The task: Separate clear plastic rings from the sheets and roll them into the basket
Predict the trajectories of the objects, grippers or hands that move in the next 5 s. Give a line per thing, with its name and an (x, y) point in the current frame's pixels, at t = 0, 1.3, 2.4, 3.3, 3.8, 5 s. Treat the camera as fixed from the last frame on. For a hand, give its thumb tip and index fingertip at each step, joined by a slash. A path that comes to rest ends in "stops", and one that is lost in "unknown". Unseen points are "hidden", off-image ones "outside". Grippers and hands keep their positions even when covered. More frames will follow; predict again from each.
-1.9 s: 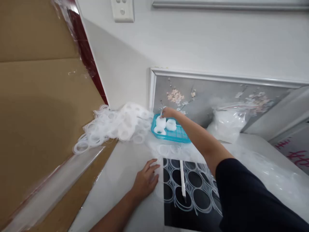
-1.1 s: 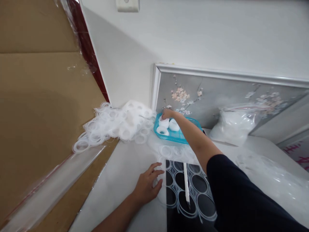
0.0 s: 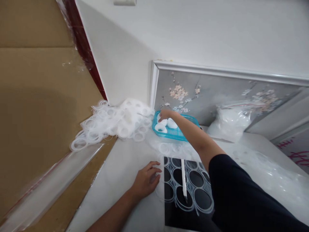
white pen-shaped craft knife: (184, 179) (253, 211) outside (250, 192) (238, 191) (187, 163)
clear plastic ring sheet: (188, 186) (205, 184) (208, 192) (199, 181) (205, 188) (205, 188)
left hand: (158, 175)/(161, 173) (158, 199)/(154, 195) (171, 201)/(164, 196) (161, 135)/(159, 135) (175, 187)/(172, 179) (178, 201)/(171, 181)

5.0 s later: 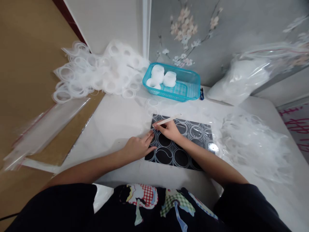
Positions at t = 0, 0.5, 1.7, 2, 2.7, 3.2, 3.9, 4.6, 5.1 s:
white pen-shaped craft knife: (168, 120) (168, 121) (186, 130) (179, 125) (191, 129) (186, 129) (182, 128) (205, 137) (201, 140)
left hand: (155, 148)/(153, 134) (156, 148)/(152, 134) (155, 124)/(153, 117) (152, 116)/(151, 116) (154, 119)/(157, 114) (160, 128)/(161, 119) (165, 151)/(165, 135) (164, 122)/(163, 119) (170, 122)/(168, 120)
right hand: (154, 125)/(152, 127) (154, 126)/(152, 128) (169, 126)/(161, 124) (164, 117)/(156, 115) (175, 126)/(170, 123) (170, 129)/(167, 128) (177, 121)/(171, 119) (190, 134)/(186, 132) (185, 136)/(181, 135)

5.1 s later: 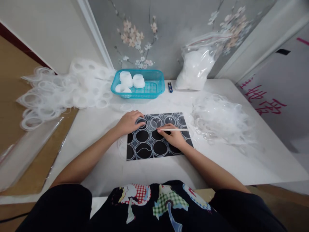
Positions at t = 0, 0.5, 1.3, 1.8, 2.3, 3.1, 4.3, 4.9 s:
white pen-shaped craft knife: (173, 130) (173, 131) (172, 129) (170, 127) (169, 127) (170, 120) (188, 125) (187, 127)
clear plastic ring sheet: (154, 132) (154, 132) (156, 126) (181, 112) hidden hidden hidden hidden
left hand: (144, 122)/(142, 120) (136, 117)/(136, 119) (151, 125)/(149, 125) (179, 109)/(177, 109) (202, 100)/(205, 79) (156, 149)/(154, 133) (160, 150)/(158, 133) (170, 150)/(167, 132)
right hand: (159, 130)/(156, 130) (158, 131)/(155, 131) (158, 134)/(156, 135) (156, 135)/(155, 135) (158, 131)/(157, 132) (158, 124)/(156, 126) (173, 121)/(172, 123) (172, 126)/(170, 126)

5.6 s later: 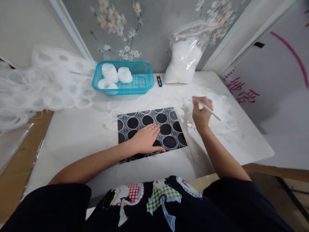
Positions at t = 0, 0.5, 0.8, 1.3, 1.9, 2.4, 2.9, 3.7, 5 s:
white pen-shaped craft knife: (208, 109) (202, 119) (193, 117) (193, 117) (210, 94) (193, 115) (178, 130) (173, 118) (176, 122)
bunch of clear plastic rings: (191, 103) (182, 111) (173, 114) (173, 114) (197, 104) (173, 114) (172, 116) (162, 117) (161, 118)
left hand: (166, 150)/(160, 129) (174, 140)/(170, 123) (173, 141)/(170, 124) (173, 143)/(171, 124) (174, 145)/(171, 124) (174, 145)/(171, 124) (173, 147)/(172, 124) (165, 145)/(160, 127) (163, 146)/(159, 127)
right hand: (192, 102)/(187, 102) (185, 112)/(182, 113) (177, 116)/(174, 118) (177, 117)/(174, 118) (204, 93)/(202, 95) (176, 115)/(174, 118) (179, 116)/(175, 116) (163, 119)/(162, 121) (162, 123)/(160, 123)

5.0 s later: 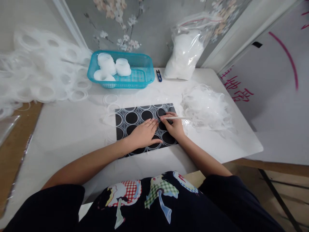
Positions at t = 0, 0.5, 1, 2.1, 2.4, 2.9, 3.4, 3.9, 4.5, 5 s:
white pen-shaped craft knife: (175, 118) (207, 95) (163, 117) (183, 97) (148, 113) (145, 120) (165, 92) (122, 120) (136, 134) (155, 93)
bunch of clear plastic rings: (160, 114) (187, 96) (146, 117) (163, 98) (129, 119) (130, 121) (148, 89) (117, 124) (119, 126) (136, 126)
left hand: (162, 142)/(158, 123) (163, 143)/(159, 124) (152, 146)/(148, 127) (150, 149)/(147, 129) (140, 148)/(135, 129) (136, 151)/(131, 132) (135, 154)/(132, 132) (136, 152)/(127, 133) (137, 153)/(126, 133) (127, 130)/(123, 123)
right hand: (161, 119)/(159, 119) (192, 90)/(187, 92) (148, 119)/(147, 121) (167, 93)/(164, 95) (132, 119)/(132, 121) (129, 126)/(128, 128) (148, 91)/(144, 92) (116, 126)/(117, 127) (122, 126)/(119, 128) (133, 105)/(134, 108)

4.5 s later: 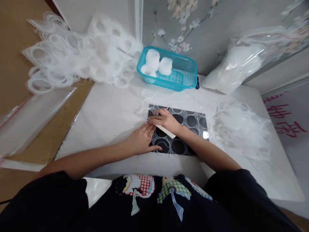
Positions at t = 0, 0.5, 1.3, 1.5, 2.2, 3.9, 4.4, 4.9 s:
white pen-shaped craft knife: (164, 130) (225, 97) (305, 96) (292, 98) outside outside outside outside
bunch of clear plastic rings: (151, 117) (190, 123) (230, 112) (231, 116) (239, 110) (250, 105) (249, 104) hidden
left hand: (162, 148)/(154, 126) (169, 124)/(164, 116) (227, 106)/(211, 116) (231, 106)/(213, 120) (239, 88)/(204, 111) unknown
right hand: (154, 119)/(149, 119) (197, 102)/(191, 105) (266, 103)/(253, 103) (255, 108)/(246, 107) (277, 112)/(260, 114) (272, 95)/(258, 98) (273, 95)/(255, 99) (285, 88)/(253, 96)

